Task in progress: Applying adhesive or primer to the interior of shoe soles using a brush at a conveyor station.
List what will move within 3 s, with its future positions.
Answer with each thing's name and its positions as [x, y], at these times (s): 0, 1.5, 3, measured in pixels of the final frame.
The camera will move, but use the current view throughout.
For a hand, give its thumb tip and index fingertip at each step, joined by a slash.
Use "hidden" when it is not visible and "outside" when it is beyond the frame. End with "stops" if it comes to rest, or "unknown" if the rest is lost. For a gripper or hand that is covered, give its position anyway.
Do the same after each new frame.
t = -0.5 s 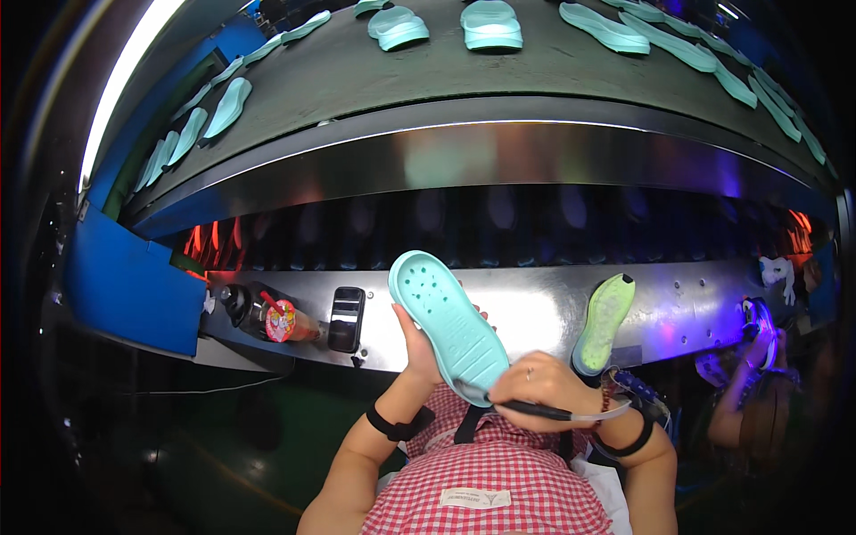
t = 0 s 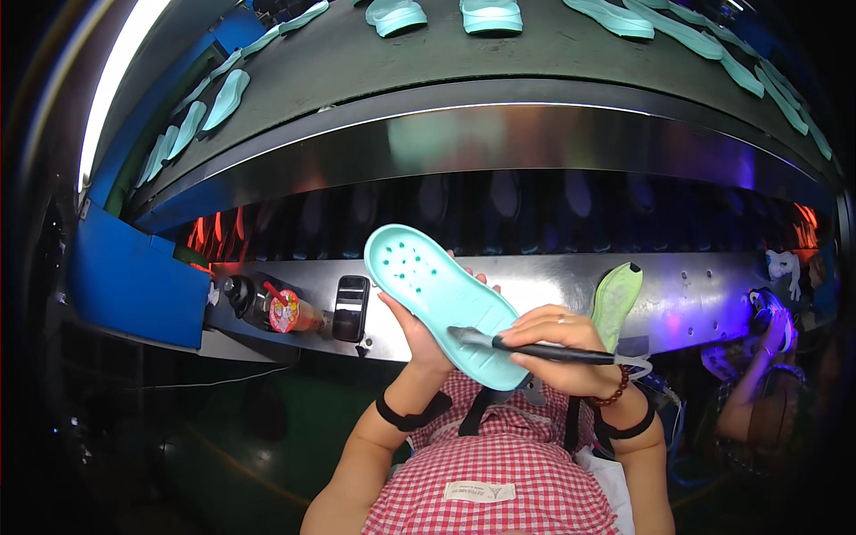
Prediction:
light blue shoe sole: [445, 305] [488, 245] [543, 295]
black-handled glue brush: [538, 350] [547, 392] [609, 302]
left hand: [378, 295]/[449, 260] [419, 283]/[477, 262] [500, 297]/[528, 293]
right hand: [516, 369]/[509, 352] [531, 404]/[516, 389] [596, 295]/[598, 275]

